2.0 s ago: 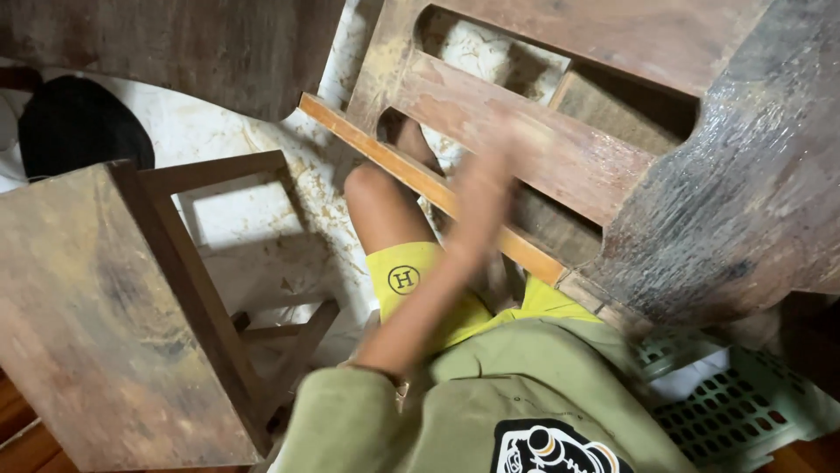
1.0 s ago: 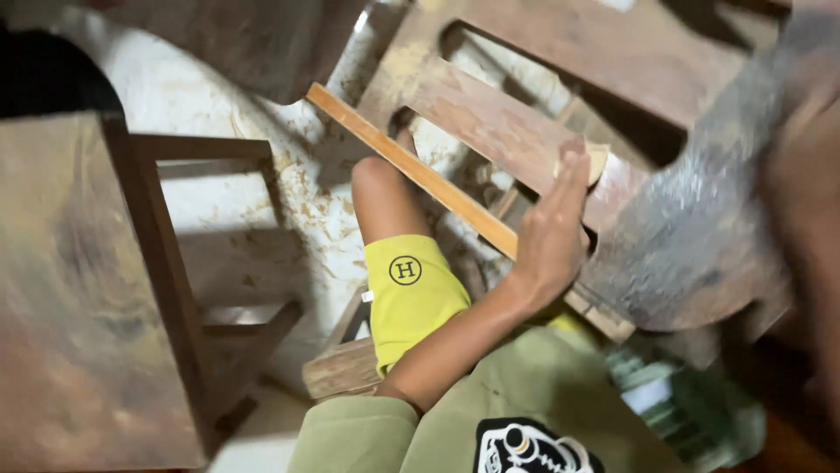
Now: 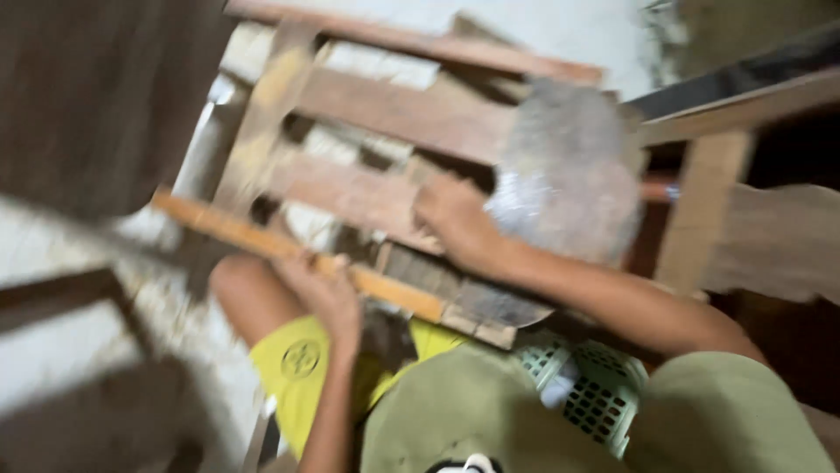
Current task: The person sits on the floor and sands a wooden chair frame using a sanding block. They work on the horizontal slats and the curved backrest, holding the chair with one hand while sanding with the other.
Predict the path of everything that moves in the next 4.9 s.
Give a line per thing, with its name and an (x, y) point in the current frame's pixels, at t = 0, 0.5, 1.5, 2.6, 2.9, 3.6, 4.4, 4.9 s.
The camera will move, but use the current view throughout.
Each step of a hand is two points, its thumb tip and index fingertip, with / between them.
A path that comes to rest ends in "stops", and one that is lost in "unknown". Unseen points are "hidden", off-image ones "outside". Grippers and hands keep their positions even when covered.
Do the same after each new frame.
folded piece of sandpaper: (423, 177) (443, 223) (432, 220) (358, 198) (433, 225) (382, 193) (424, 196) (425, 198)
left hand: (336, 259)/(308, 250) (308, 245)/(261, 249) (300, 244)/(258, 251) (315, 246)/(256, 251) (300, 246)/(256, 253) (301, 248)/(255, 257) (304, 247)/(260, 255) (302, 244)/(273, 248)
right hand: (414, 217)/(416, 219) (445, 253)/(434, 243) (450, 234)/(415, 235) (364, 219)/(364, 221) (441, 237)/(415, 237) (385, 209)/(376, 204) (431, 214)/(417, 211) (420, 203)/(412, 199)

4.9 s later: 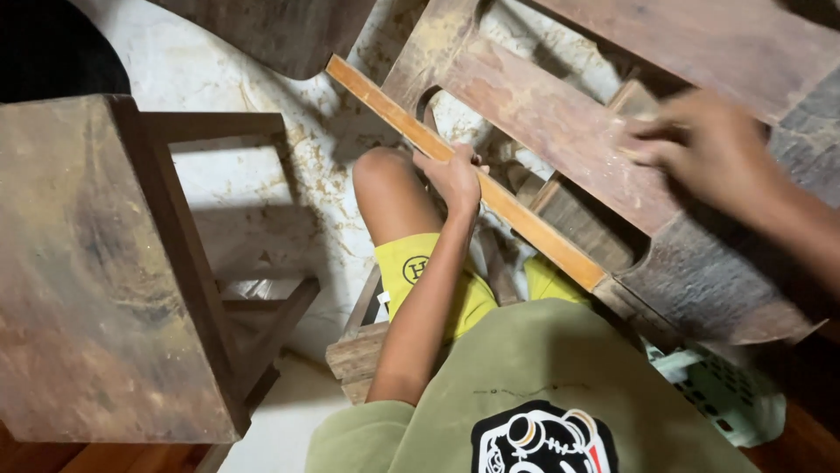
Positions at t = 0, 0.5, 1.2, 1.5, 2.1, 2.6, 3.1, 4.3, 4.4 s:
folded piece of sandpaper: (639, 135) (647, 138) (566, 75) (600, 92) (509, 37) (575, 64) (517, 58) (482, 38) (506, 53)
right hand: (628, 141)/(619, 132) (651, 136)/(651, 145) (587, 80)/(589, 100) (590, 95)/(611, 124) (531, 45)/(510, 51) (566, 82)/(574, 77) (520, 61)/(519, 66) (489, 46)/(501, 50) (502, 61)/(516, 63)

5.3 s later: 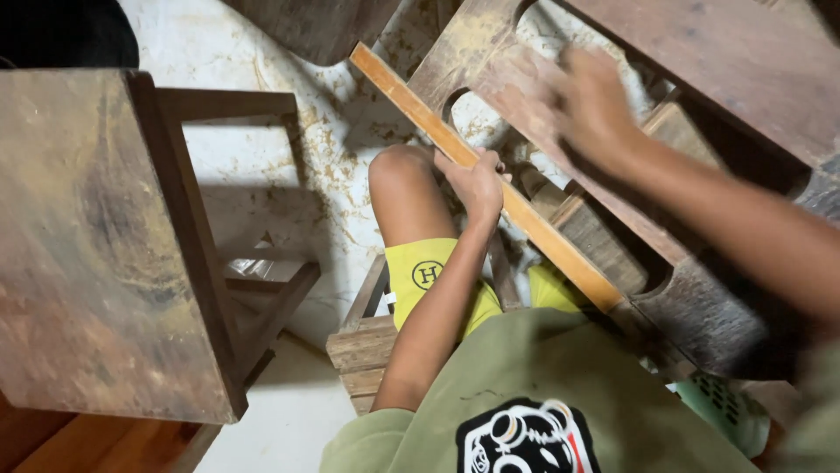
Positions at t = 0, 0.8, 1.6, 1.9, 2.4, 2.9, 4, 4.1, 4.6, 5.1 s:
folded piece of sandpaper: (551, 83) (604, 143) (603, 171) (485, 69) (490, 86) (617, 201) (542, 133) (571, 153) (557, 130) (548, 109)
left hand: (491, 161)/(446, 143) (493, 160)/(444, 145) (495, 162)/(458, 147) (495, 162)/(459, 146) (494, 159)/(463, 147) (492, 161)/(449, 145) stops
right hand: (555, 94)/(559, 106) (605, 137)/(605, 139) (600, 181)/(600, 176) (503, 74)/(503, 91) (513, 91)/(516, 110) (617, 206)/(625, 205) (542, 139)/(562, 153) (589, 156)/(592, 171) (551, 133)/(573, 150) (534, 118)/(552, 119)

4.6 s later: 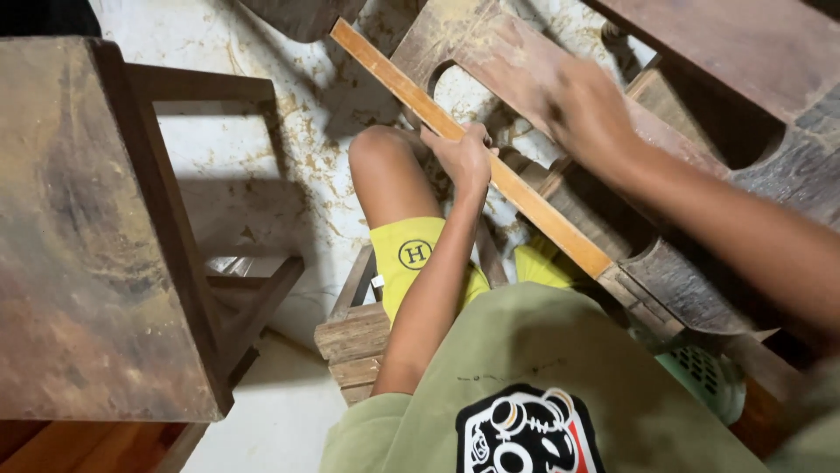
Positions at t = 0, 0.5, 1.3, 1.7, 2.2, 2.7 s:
folded piece of sandpaper: (543, 99) (534, 78) (600, 111) (638, 168) (670, 177) hidden
left hand: (478, 130)/(428, 121) (480, 134)/(429, 123) (539, 164)/(495, 135) (614, 189)/(629, 160) (661, 189)/(693, 138) (750, 200)/(708, 160)
right hand: (537, 101)/(559, 118) (520, 87)/(537, 88) (596, 127)/(599, 118) (797, 163)/(816, 149) unknown

